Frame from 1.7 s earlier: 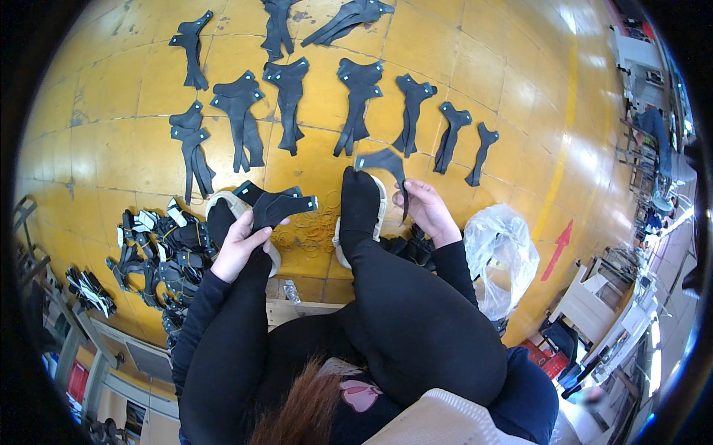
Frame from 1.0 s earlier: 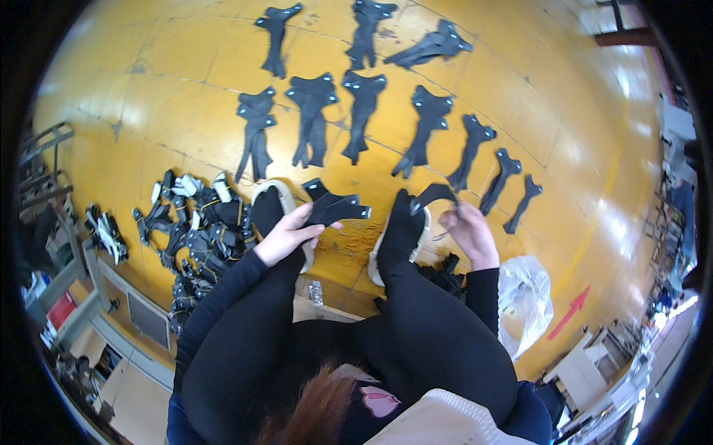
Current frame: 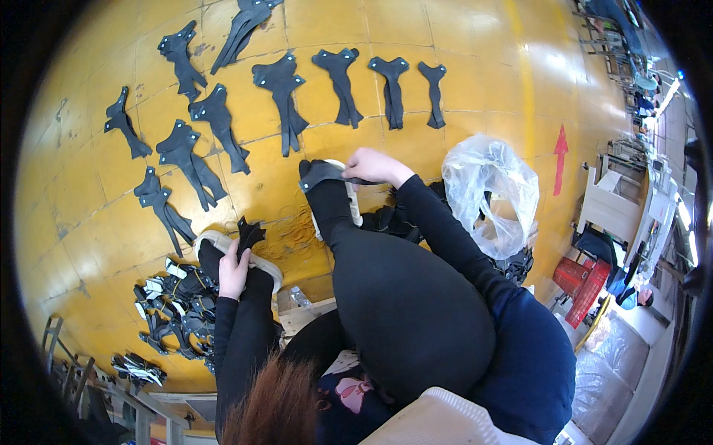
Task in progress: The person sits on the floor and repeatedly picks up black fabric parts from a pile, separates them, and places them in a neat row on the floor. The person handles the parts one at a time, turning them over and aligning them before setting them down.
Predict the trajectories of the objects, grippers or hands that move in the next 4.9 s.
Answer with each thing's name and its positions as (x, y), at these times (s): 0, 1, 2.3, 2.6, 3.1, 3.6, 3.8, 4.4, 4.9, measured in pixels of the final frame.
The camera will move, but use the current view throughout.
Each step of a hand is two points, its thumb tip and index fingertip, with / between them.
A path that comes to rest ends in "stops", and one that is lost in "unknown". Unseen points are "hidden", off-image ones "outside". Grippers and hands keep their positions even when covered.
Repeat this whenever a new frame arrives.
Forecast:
black fabric part: (326, 172) (309, 175) (323, 209) stops
black fabric part: hidden hidden (231, 205) (226, 211) (225, 207) (232, 211) (248, 218) (336, 122) (411, 114)
black fabric part: hidden hidden (221, 210) (218, 210) (217, 207) (226, 208) (243, 207) (273, 208) (267, 205)
black fabric part: (248, 235) (252, 235) (254, 211) (266, 201) (259, 221) (257, 228) (268, 232) (269, 245) (265, 243)
left hand: (246, 252)/(240, 240) (252, 249)/(246, 238) (245, 227)/(250, 218) (240, 226)/(247, 216) (238, 226)/(247, 214) (269, 245)/(254, 212) (269, 252)/(258, 217) (266, 263)/(264, 235) (264, 260)/(257, 230)
right hand: (336, 172)/(337, 180) (337, 180)/(337, 191) (290, 196)/(287, 194) (297, 190)/(301, 191) (292, 209)/(292, 210) (276, 214)/(265, 213) (268, 211)/(255, 208) (348, 120)/(350, 99) (416, 116)/(411, 99)

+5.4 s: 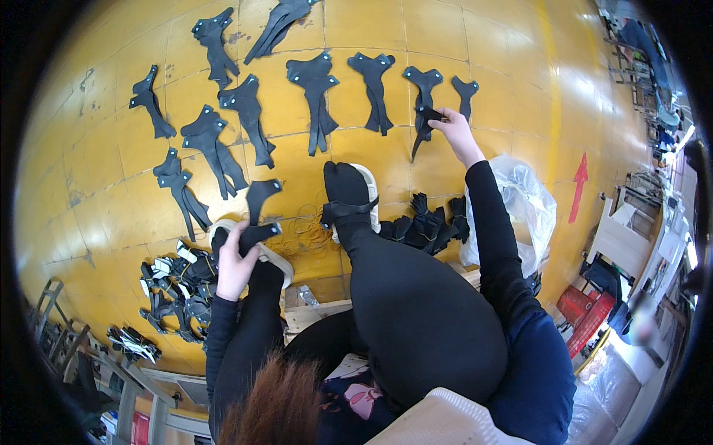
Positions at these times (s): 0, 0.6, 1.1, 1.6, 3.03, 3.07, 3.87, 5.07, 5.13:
black fabric part: (424, 122) (388, 98) (368, 79) stops
black fabric part: (261, 194) (254, 225) (252, 226) (264, 208) (280, 187) (280, 187) (282, 166) (344, 145) (339, 146)
black fabric part: (257, 235) (250, 252) (250, 253) (258, 243) (285, 229) (284, 229) (283, 228) (253, 254) (252, 257)
left hand: (255, 248)/(247, 224) (255, 259)/(252, 253) (255, 260)/(251, 253) (260, 249)/(260, 237) (278, 240)/(278, 220) (278, 240)/(278, 220) (279, 238)/(281, 220) (240, 254)/(244, 264) (243, 252)/(247, 263)
right hand: (430, 122)/(430, 112) (396, 102)/(396, 89) (366, 126)/(363, 117) (314, 221)/(300, 218) (311, 206)/(289, 183) (311, 206)/(289, 183) (316, 183)/(296, 160) (338, 175)/(332, 175) (344, 176)/(338, 176)

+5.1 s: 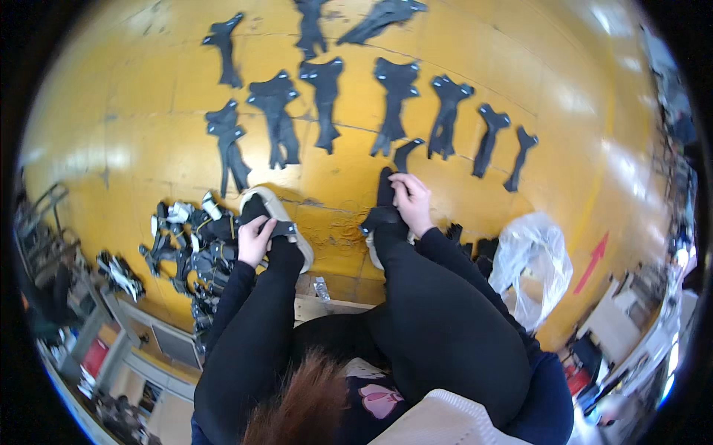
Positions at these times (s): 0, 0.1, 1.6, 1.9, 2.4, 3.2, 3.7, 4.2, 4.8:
black fabric part: (404, 152) (399, 152) (402, 160) (405, 158) (405, 156) (403, 156) (401, 157) (400, 157) (349, 126)
black fabric part: (281, 228) (279, 231) (284, 225) (281, 219) (281, 208) stops
left hand: (268, 224)/(267, 235) (271, 223)/(271, 235) (279, 214)/(280, 227) (270, 216)/(274, 222) (270, 208)/(270, 210) (269, 205)/(270, 208) (268, 204)/(269, 210) (265, 206)/(266, 210) (264, 208)/(266, 215)
right hand: (390, 179)/(384, 177) (395, 182)/(389, 180) (408, 188)/(399, 188) (411, 186)/(405, 185) (411, 181)/(404, 179) (410, 184)/(403, 182) (408, 184)/(402, 182) (407, 185)/(402, 182) (355, 132)/(347, 117)

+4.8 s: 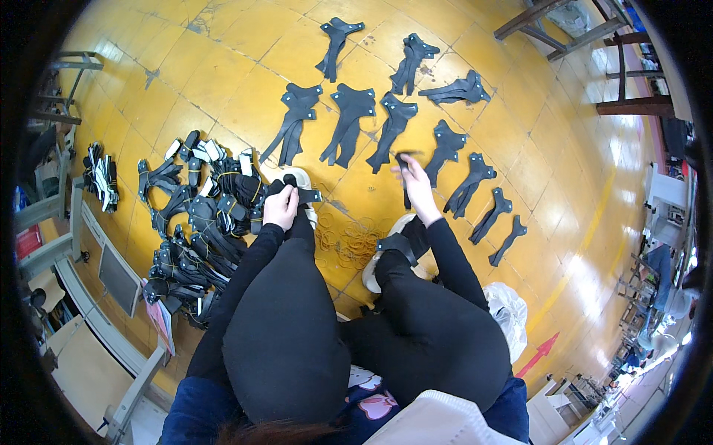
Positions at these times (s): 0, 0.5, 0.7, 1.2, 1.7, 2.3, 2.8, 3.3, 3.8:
black fabric part: (403, 162) (399, 118) stops
black fabric part: (306, 196) (308, 197) (306, 197) (304, 196) (304, 195) (295, 186) (290, 184) stops
left hand: (296, 191)/(293, 199) (296, 190)/(294, 200) (294, 191)/(291, 200) (292, 188)/(289, 201) (291, 187)/(290, 199) (283, 177)/(281, 189) stops
right hand: (403, 170)/(401, 156) (393, 170)/(395, 161) (395, 217)/(397, 208) (406, 239)/(401, 238) stops

